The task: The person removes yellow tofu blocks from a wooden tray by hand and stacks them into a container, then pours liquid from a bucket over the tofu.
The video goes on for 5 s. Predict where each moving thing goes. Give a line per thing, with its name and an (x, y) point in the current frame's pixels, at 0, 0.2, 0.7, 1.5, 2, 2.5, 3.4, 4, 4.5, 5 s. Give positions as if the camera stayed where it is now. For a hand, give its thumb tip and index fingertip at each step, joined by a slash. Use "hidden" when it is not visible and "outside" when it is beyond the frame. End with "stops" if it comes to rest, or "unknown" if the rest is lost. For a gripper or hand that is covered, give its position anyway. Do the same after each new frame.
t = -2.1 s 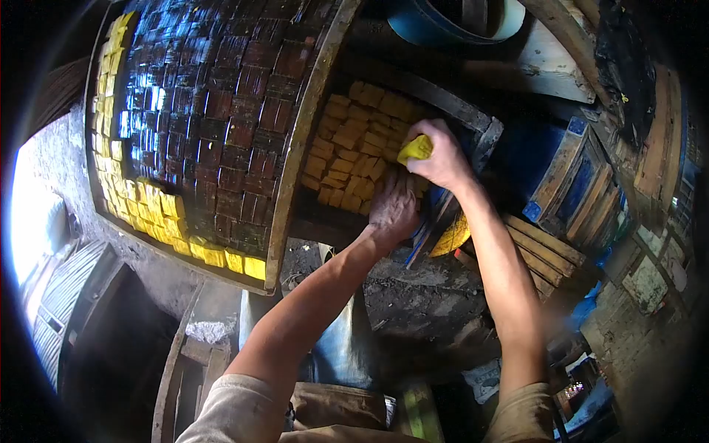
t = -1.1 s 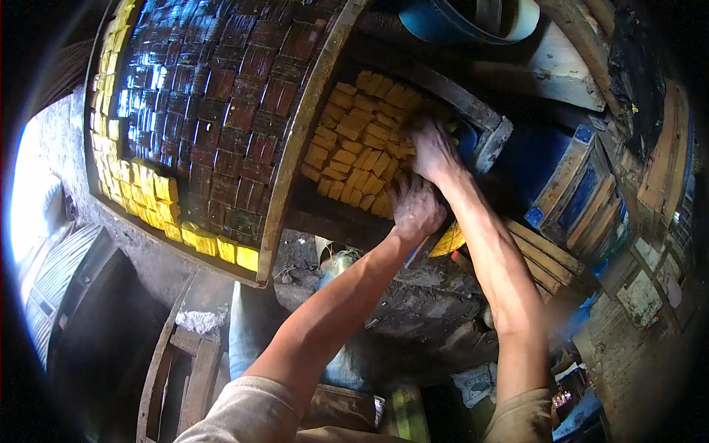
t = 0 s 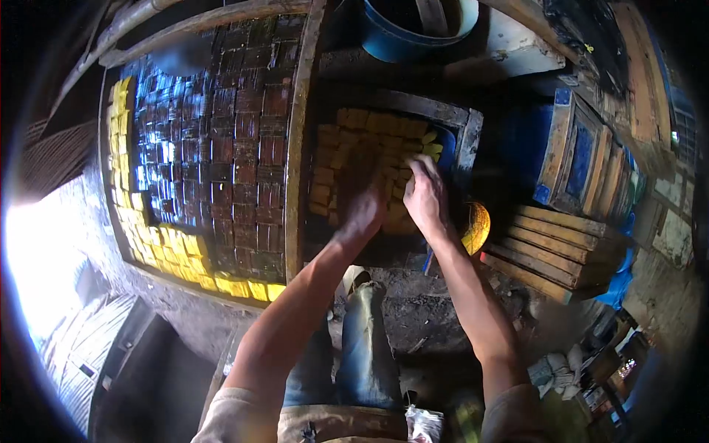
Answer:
yellow plastic bucket: (475, 228) (475, 228) (475, 228) (446, 222) (483, 254) (503, 323) (431, 312) (489, 310) (500, 231) (474, 188)
left hand: (382, 186)/(378, 161) (395, 185)/(400, 154) (380, 188)/(384, 158) (382, 275)/(367, 255) (400, 279)/(412, 260) (429, 218)/(454, 208) (355, 176)/(378, 163) (416, 205)/(414, 189) (379, 182)/(365, 156) (421, 197)/(421, 169)
right hand: (417, 180)/(410, 159) (408, 179)/(412, 154) (466, 226)/(480, 191) (438, 254)/(438, 245) (499, 290)/(507, 279) (537, 364)/(544, 349) (487, 362)/(506, 343) (525, 348)/(534, 320) (511, 272)/(517, 260) (472, 221)/(476, 212)

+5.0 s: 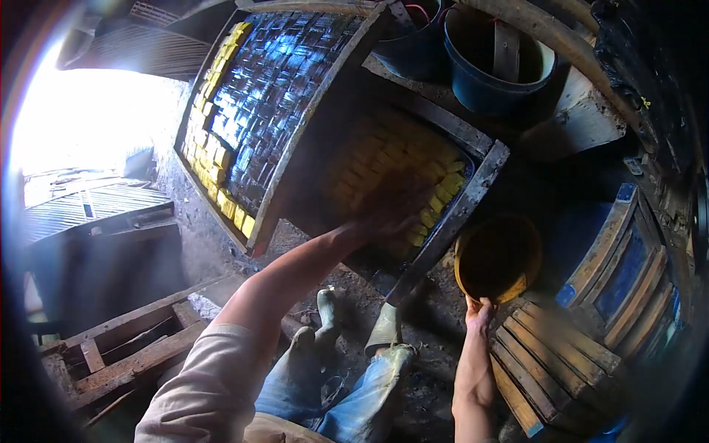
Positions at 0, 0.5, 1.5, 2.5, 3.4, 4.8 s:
yellow plastic bucket: (497, 260) (483, 296) (483, 296) (483, 296) hidden hidden
stack of yellow tofu blocks: hidden hidden hidden (205, 150) (205, 147) (160, 168)
left hand: (420, 218)/(431, 190) (348, 211)/(346, 169) (136, 269)/(141, 266) (167, 169)/(177, 166) (172, 168)/(180, 163) (151, 161)/(168, 144)
right hand: (481, 296)/(491, 291) (473, 410)/(485, 403) (277, 315)/(296, 300) (206, 162)/(207, 151) (197, 148)/(204, 134) (187, 144)/(185, 137)

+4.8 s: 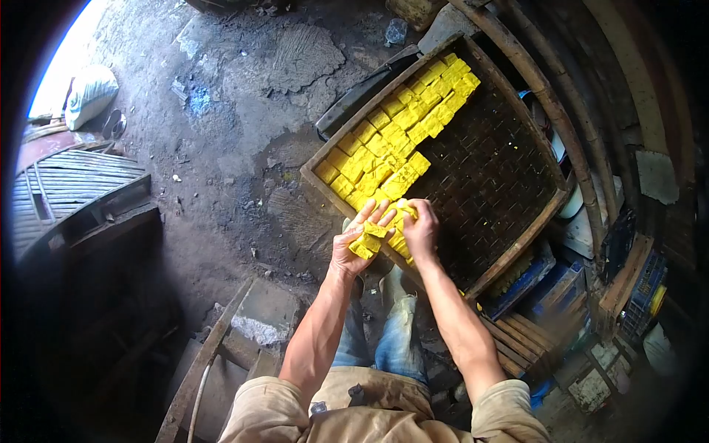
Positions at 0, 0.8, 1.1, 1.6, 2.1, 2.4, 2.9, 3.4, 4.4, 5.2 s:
stack of yellow tofu blocks: (369, 238) (350, 254) (350, 255) (337, 251) (332, 242) (333, 231) (348, 228) (331, 240) (318, 248) (315, 264)
row of yellow tofu blocks: hidden hidden hidden hidden hidden hidden hidden (395, 185) (378, 195) (363, 205)
left hand: (362, 229)/(373, 199) (337, 245)/(346, 225) (334, 248)/(344, 226) (321, 245)/(334, 221) (319, 238)/(325, 215) (316, 226)/(325, 210) (325, 221)/(348, 203) (295, 226)/(322, 210) (283, 236)/(306, 219) (283, 251)/(303, 236)
right hand: (409, 212)/(410, 204) (428, 256)/(430, 250) (412, 243)/(423, 223) (400, 232)/(409, 213) (387, 220)/(398, 198) (377, 231)/(377, 214) (357, 252)/(368, 219) (420, 167)/(424, 158) (374, 204)/(386, 180) (352, 220)/(359, 191)

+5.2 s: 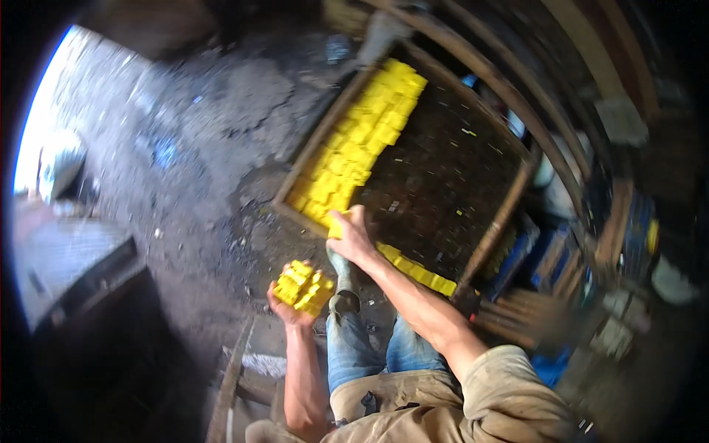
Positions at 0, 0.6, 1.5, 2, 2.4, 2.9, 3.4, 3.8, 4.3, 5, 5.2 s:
stack of yellow tofu blocks: (304, 288) (403, 292) (474, 306) (491, 304) (493, 302) (496, 290) (495, 299) (496, 296) (500, 293) (516, 263) (502, 268)
row of yellow tofu blocks: (337, 224) (500, 279) hidden hidden hidden hidden hidden hidden hidden hidden hidden
left hand: (271, 283)/(287, 264) (384, 278)/(405, 263) (464, 292)/(474, 285) (484, 291)/(490, 288) (484, 289)/(493, 285) (489, 276)/(495, 274) (501, 274)/(489, 270) (499, 277)/(490, 271) (502, 276)/(495, 268) (530, 260)/(515, 243) (504, 267)/(490, 254)
right hand: (329, 239)/(330, 211) (513, 287)/(496, 270) (473, 247)/(472, 235) (492, 239)/(485, 236) (486, 232)/(479, 232) (504, 269)/(503, 257) (515, 269)/(504, 263) (485, 241)/(488, 223) (480, 244)/(495, 234) (522, 264)/(514, 255) (500, 269)/(502, 261)

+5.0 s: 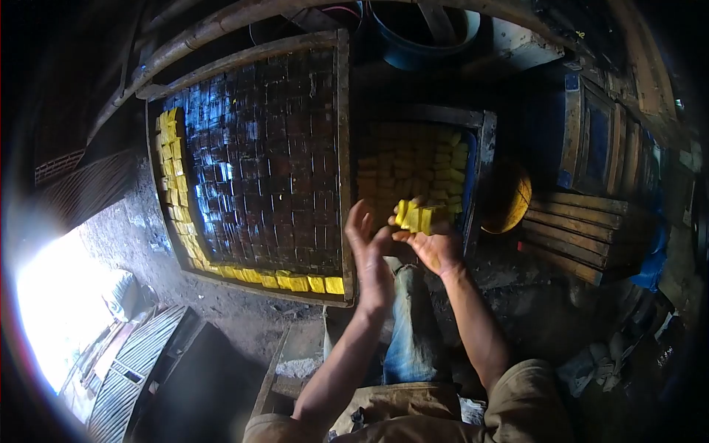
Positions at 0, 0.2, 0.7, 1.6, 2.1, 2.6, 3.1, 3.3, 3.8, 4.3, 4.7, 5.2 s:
stack of yellow tofu blocks: (335, 286) (335, 286) (335, 286) (335, 286) (320, 284) (318, 284) (233, 322) (237, 330) (244, 323) (245, 315) (242, 325) (228, 336)
left hand: (384, 228)/(360, 201) (304, 275)/(310, 247) (292, 295)/(291, 272) (259, 312)/(258, 298) (266, 315)/(267, 303) (262, 312)/(266, 299) (212, 326)/(214, 312) (218, 332)/(217, 320) (226, 326)/(225, 317) (225, 318)/(224, 306) (227, 338)/(223, 318) (216, 351)/(209, 332)
right hand: (434, 214)/(413, 202) (415, 228)/(418, 212) (392, 225)/(410, 205) (327, 294)/(319, 277) (315, 292)/(309, 285) (306, 294)/(302, 283) (214, 274)/(208, 263) (216, 274)/(212, 266) (224, 281)/(215, 277) (219, 321)/(203, 311) (235, 281)/(226, 281) (241, 288)/(234, 288)

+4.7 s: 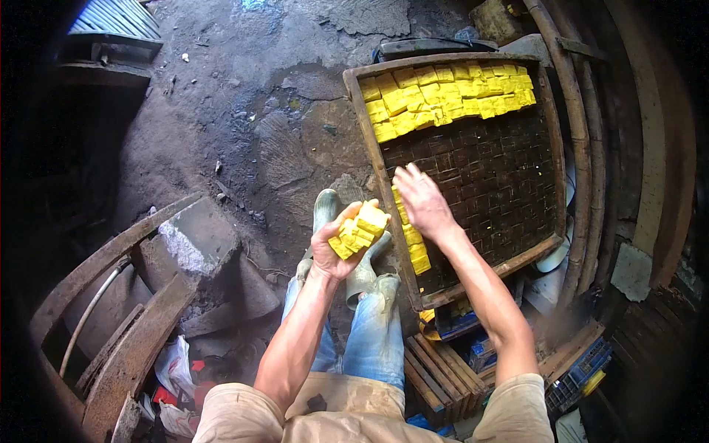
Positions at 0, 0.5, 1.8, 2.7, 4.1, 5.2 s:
stack of yellow tofu blocks: (359, 230) (344, 224) (341, 237) (392, 241) (381, 257) (467, 329)
handful of yellow tofu blocks: (413, 235) (413, 235) (419, 256) (448, 256) hidden hidden
left hand: (335, 221)/(361, 201) (320, 221)/(344, 192) (319, 232)/(347, 207) (384, 235)/(398, 214) (359, 234)/(399, 230) (485, 321)/(486, 312)
right hand: (406, 198)/(398, 181) (413, 216)/(405, 202) (429, 268)/(414, 243) (481, 267)/(462, 245) (424, 273)/(421, 264) (477, 350)/(483, 325)

